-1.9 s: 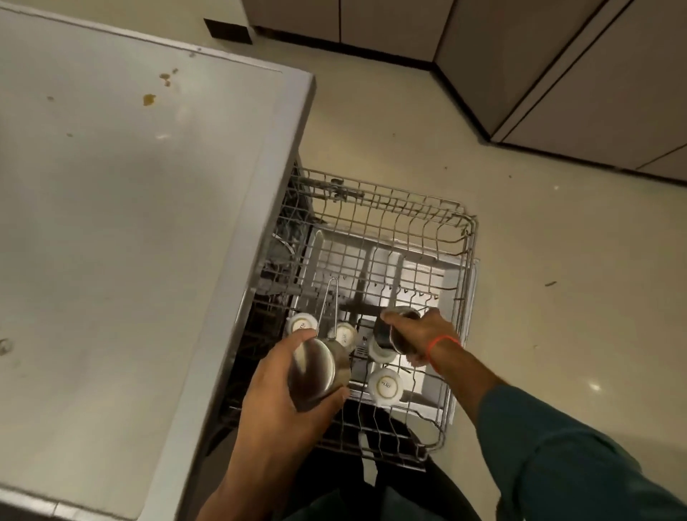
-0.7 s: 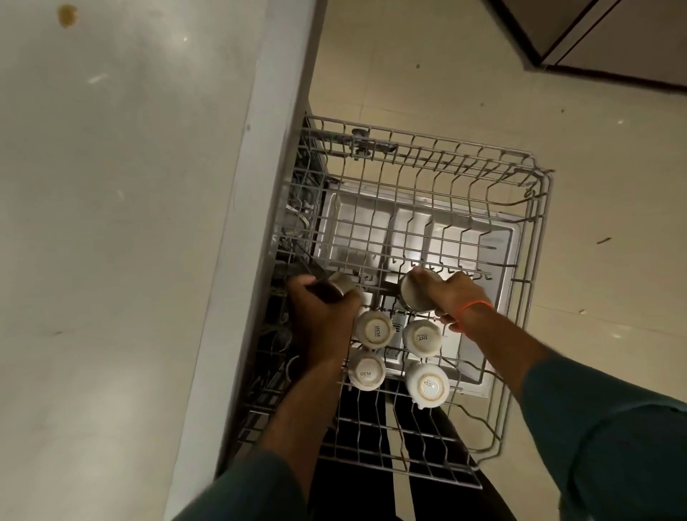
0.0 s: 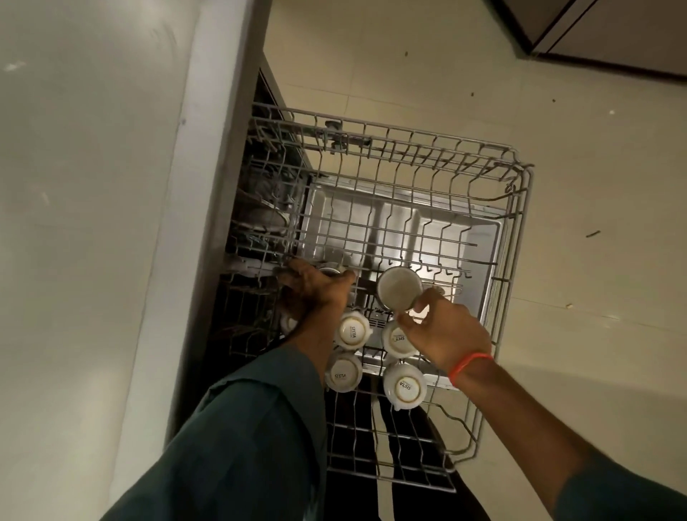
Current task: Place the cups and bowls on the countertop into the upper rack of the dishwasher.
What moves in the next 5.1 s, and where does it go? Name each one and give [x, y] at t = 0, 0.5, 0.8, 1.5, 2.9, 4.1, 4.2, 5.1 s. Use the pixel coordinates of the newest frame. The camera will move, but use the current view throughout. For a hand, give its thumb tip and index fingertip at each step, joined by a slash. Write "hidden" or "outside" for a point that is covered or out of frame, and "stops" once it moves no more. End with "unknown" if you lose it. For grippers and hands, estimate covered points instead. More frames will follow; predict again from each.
left hand: [355, 269]/[288, 261] [355, 278]/[307, 266] [374, 340]/[323, 309] outside outside outside outside unknown
right hand: [396, 309]/[415, 307] [402, 325]/[417, 286] [407, 341]/[422, 292] outside unknown

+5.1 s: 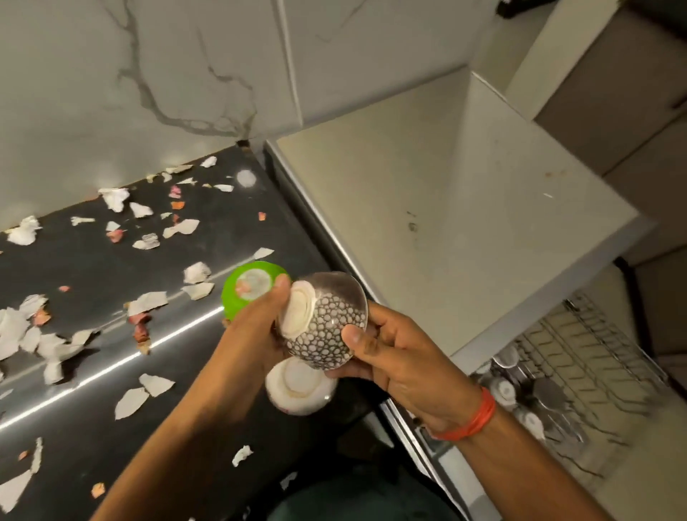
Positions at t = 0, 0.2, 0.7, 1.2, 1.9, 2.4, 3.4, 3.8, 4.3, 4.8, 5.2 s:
brown and white patterned bowl: [322, 319] [391, 326] [567, 381] [638, 385] [580, 375] [567, 371] [578, 379] stops
white floral bowl: [301, 386] [301, 386] [301, 386] [301, 386] [301, 386] [301, 386] [301, 386] [301, 386] [295, 377] [311, 347] [428, 336]
left hand: [286, 281]/[325, 288] [368, 291]/[383, 296] [582, 353]/[571, 342] outside [646, 408]/[634, 398] [648, 401]/[645, 392] [542, 340]/[537, 305] [354, 362]/[351, 331] [278, 372]/[267, 343] [322, 363]/[290, 325] [435, 349]/[427, 304]
right hand: [343, 330]/[324, 307] [444, 334]/[426, 303] [558, 414]/[589, 337] [630, 401]/[671, 367] [572, 386]/[601, 368] [563, 388]/[592, 361] [517, 344]/[539, 307] [338, 385]/[346, 323] [293, 421]/[285, 339] [300, 401]/[309, 312] [416, 381]/[451, 301]

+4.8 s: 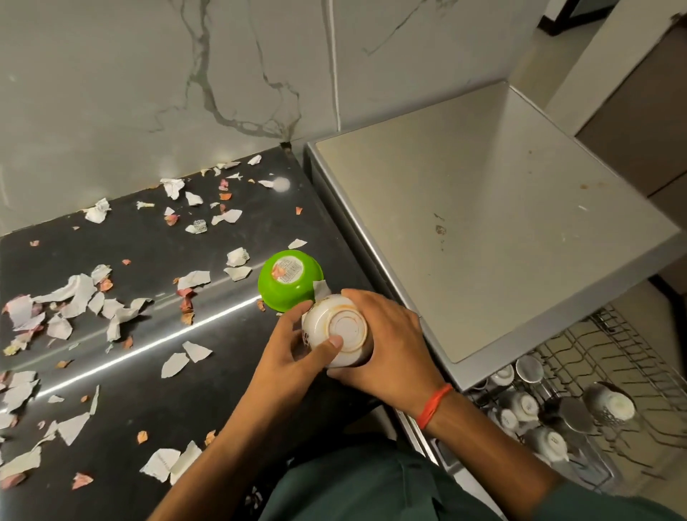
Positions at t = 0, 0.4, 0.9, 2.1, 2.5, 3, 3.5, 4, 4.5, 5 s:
white floral bowl: [337, 330] [435, 327] [594, 390] [600, 378] [594, 362] [575, 358] [579, 358] [573, 361] stops
left hand: [347, 340]/[320, 307] [455, 338]/[450, 296] [661, 415]/[649, 367] [610, 376]/[612, 359] [593, 359]/[593, 342] [586, 351]/[581, 353] [596, 347]/[592, 360] [645, 340]/[637, 350] [658, 338]/[627, 331] [454, 286]/[441, 269]
right hand: [325, 374]/[339, 295] [435, 366]/[473, 295] [609, 427]/[668, 379] [619, 380]/[637, 381] [615, 364]/[618, 359] [583, 358]/[583, 359] [577, 359]/[585, 355] [646, 360]/[646, 364] [670, 345]/[658, 330] [461, 297]/[456, 273]

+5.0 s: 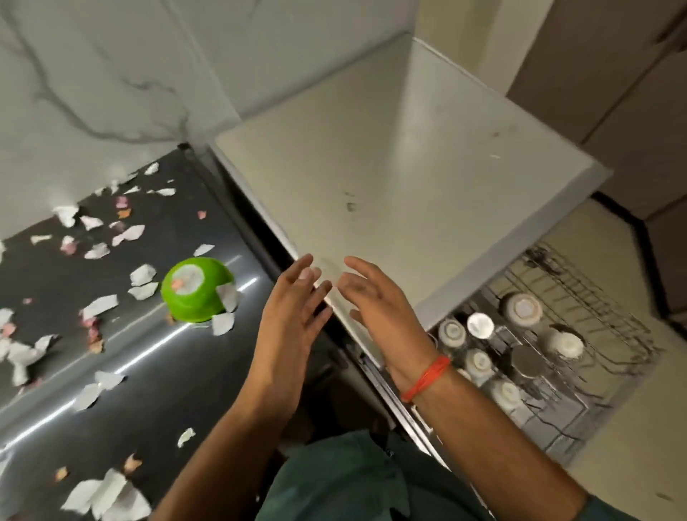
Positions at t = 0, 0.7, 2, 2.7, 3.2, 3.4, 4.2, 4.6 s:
green plastic bowl: [198, 289] [193, 287] [160, 306] [178, 321] [245, 314] [288, 309] [513, 350] [566, 352]
left hand: [317, 273]/[317, 255] [172, 301]/[149, 269] [130, 322]/[146, 308] [133, 317]/[146, 300] [191, 309]/[217, 295] [259, 299]/[273, 282] [529, 342]/[514, 311] [599, 350]/[573, 337]
right hand: [340, 280]/[341, 255] [198, 315]/[210, 250] [158, 342]/[140, 275] [191, 302]/[194, 277] [264, 299]/[254, 267] [289, 320]/[305, 276] [504, 385]/[538, 318] [551, 382]/[600, 327]

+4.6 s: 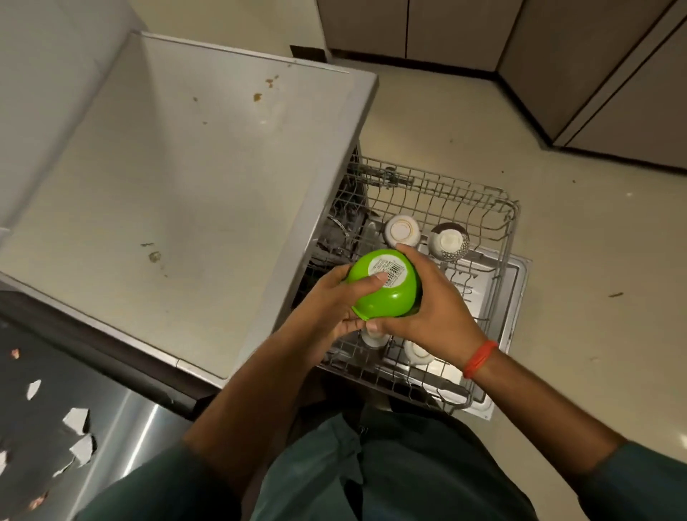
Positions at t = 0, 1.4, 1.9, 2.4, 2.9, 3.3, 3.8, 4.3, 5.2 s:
green plastic bowl: [383, 285] [356, 207] [351, 210] [361, 216] stops
left hand: [386, 277]/[379, 270] [362, 212]/[344, 220] unknown
right hand: [367, 329]/[394, 247] [362, 211]/[373, 192] [357, 211]/[368, 193] [371, 238]/[382, 203] [406, 306]/[421, 271] [452, 330]/[468, 291] [539, 376]/[541, 324] [523, 350]/[507, 309] [630, 312]/[594, 273]

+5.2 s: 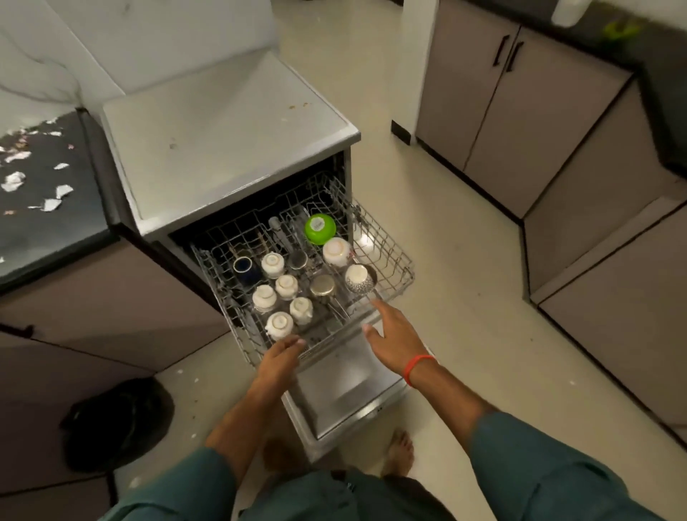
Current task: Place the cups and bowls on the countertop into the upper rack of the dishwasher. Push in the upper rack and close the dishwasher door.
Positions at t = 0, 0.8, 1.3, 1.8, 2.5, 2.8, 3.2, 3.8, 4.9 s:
grey wire dishwasher rack: [306, 277] [306, 277] [306, 277] [306, 277] [306, 277] [306, 277] [306, 277] [306, 277] [286, 240]
left hand: [304, 343]/[307, 342] [306, 343]/[305, 339] [328, 327]/[325, 328] [340, 312]/[337, 312] [315, 318]/[310, 323] [315, 327]/[317, 329] [312, 341]/[311, 346] [311, 335]/[316, 347] [279, 273]/[284, 285]
right hand: [364, 324]/[370, 297] [350, 307]/[353, 283] [363, 284]/[362, 269] [359, 285]/[356, 277] [353, 276]/[354, 269] [362, 281]/[364, 275] [378, 295]/[381, 293] [368, 292]/[381, 287] [328, 224]/[337, 235]

